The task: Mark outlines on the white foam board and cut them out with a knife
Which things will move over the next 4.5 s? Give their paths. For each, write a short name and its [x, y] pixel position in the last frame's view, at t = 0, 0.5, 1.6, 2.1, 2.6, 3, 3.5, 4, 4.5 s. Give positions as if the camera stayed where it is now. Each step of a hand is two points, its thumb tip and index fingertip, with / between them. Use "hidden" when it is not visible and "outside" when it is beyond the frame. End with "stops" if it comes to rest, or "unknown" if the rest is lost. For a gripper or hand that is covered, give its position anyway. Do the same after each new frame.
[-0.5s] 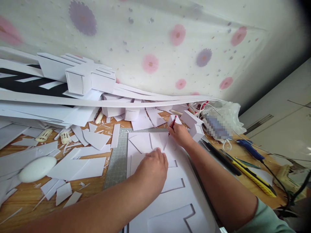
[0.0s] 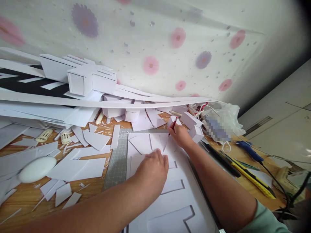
red pencil: [173, 126] [174, 125] [179, 126] [182, 125] [188, 123] [193, 137] [191, 136] [188, 140] [184, 143]
flat white foam character cutout: [162, 189] [163, 189] [162, 187] [163, 183] [163, 182] [163, 180] [164, 178] [165, 180] [163, 184]
left hand: [156, 171]/[166, 157] [155, 173]/[165, 158] [153, 170]/[165, 157] [152, 168]/[165, 156] [152, 167]/[165, 156] [152, 165]/[164, 156] [152, 164]/[165, 155] [152, 166]/[165, 155] [152, 169]/[165, 156]
right hand: [169, 128]/[169, 131] [169, 128]/[169, 130] [174, 128]/[174, 132] [179, 128]/[178, 129] [182, 124]/[182, 128] [188, 136]/[186, 137] [186, 137]/[184, 138] [184, 140]/[182, 141] [179, 144]/[179, 149]

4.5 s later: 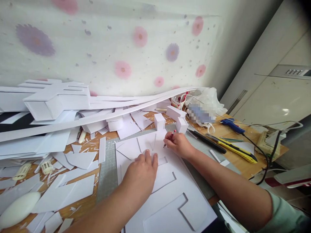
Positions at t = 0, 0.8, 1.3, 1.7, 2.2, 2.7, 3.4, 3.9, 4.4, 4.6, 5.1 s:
red pencil: [169, 138] [171, 137] [172, 135] [174, 134] [174, 133] [183, 144] [228, 196] [248, 229] [223, 201] [205, 188] [162, 192]
left hand: [144, 171]/[155, 155] [144, 172]/[156, 156] [143, 170]/[155, 155] [142, 169]/[155, 155] [141, 168]/[154, 154] [145, 166]/[155, 153] [147, 166]/[155, 154] [147, 166]/[155, 154] [143, 167]/[154, 156] [149, 169]/[153, 160] [148, 180]/[154, 162]
right hand: [164, 140]/[166, 145] [166, 138]/[168, 143] [168, 137]/[170, 144] [171, 135]/[173, 141] [172, 136]/[172, 141] [178, 145]/[178, 149] [213, 193]/[213, 198] [225, 223]/[223, 230] [207, 198]/[199, 189] [192, 185]/[187, 184] [152, 194]/[153, 197]

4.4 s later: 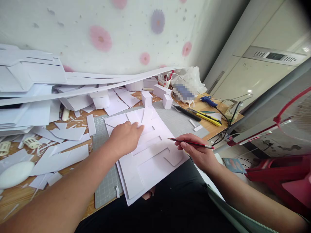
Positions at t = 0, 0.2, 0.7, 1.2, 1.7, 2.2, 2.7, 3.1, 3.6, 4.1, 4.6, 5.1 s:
red pencil: [191, 143] [180, 138] [149, 145] [147, 148] [143, 144] [151, 134] [160, 128] [159, 128] [159, 127] [139, 134] [132, 139] [157, 119]
left hand: [133, 135]/[142, 127] [138, 136]/[141, 130] [137, 144]/[142, 132] [138, 145]/[142, 133] [138, 145]/[142, 134] [137, 145]/[140, 135] [136, 143]/[142, 132] [136, 143]/[142, 132] [136, 143]/[142, 133] [137, 142]/[136, 135] [133, 139]/[139, 134] [136, 144]/[141, 132]
right hand: [181, 143]/[177, 140] [171, 137]/[168, 138] [141, 149]/[142, 150] [138, 151]/[138, 152] [136, 149]/[137, 153] [147, 139]/[149, 141] [160, 133]/[161, 135] [158, 131]/[160, 134] [157, 129]/[160, 134] [136, 139]/[142, 144] [129, 147]/[130, 150] [152, 121]/[154, 122]

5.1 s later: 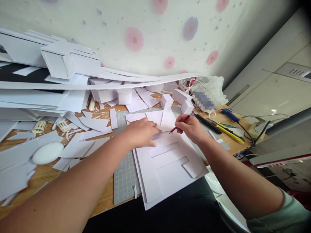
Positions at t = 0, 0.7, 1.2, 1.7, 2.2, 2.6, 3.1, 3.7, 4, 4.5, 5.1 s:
red pencil: [181, 123] [158, 129] [172, 124] [178, 122] [175, 118] [173, 119] [158, 121] [179, 121] [176, 123] [153, 129] [155, 132]
left hand: [155, 145]/[160, 134] [150, 152]/[151, 139] [149, 151]/[157, 131] [148, 149]/[158, 131] [149, 150]/[158, 131] [148, 151]/[158, 131] [148, 151]/[158, 134] [146, 149]/[158, 130] [147, 149]/[158, 130] [146, 150]/[154, 135] [147, 151]/[153, 135]
right hand: [175, 124]/[177, 126] [153, 134]/[154, 136] [168, 128]/[170, 130] [177, 126]/[177, 128] [173, 122]/[174, 124] [171, 122]/[172, 124] [156, 126]/[156, 129] [175, 124]/[177, 128] [171, 125]/[172, 128] [150, 132]/[149, 133] [149, 135]/[148, 138]

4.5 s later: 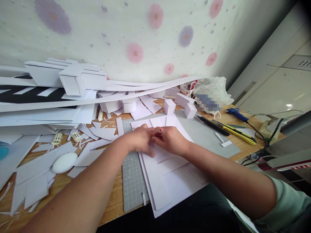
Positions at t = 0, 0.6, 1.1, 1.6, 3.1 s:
red pencil: [158, 135] [159, 138] [197, 132] [207, 166] [206, 167]
left hand: [152, 156]/[159, 140] [153, 157]/[158, 141] [153, 156]/[163, 136] [154, 154]/[163, 135] [136, 210]/[141, 213]
right hand: [155, 138]/[154, 139] [154, 141]/[154, 144] [188, 134]/[182, 134] [201, 184]/[192, 161] [202, 186]/[193, 170]

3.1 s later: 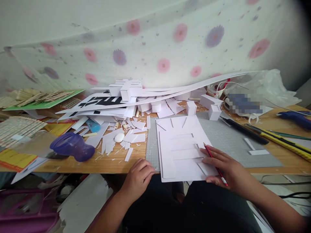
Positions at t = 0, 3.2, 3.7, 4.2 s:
red pencil: [216, 164] [229, 168] [226, 154] [223, 144]
flat white foam character cutout: [181, 146] hidden [108, 81] [120, 81]
right hand: [208, 178]/[202, 163] [217, 168]/[212, 169] unknown

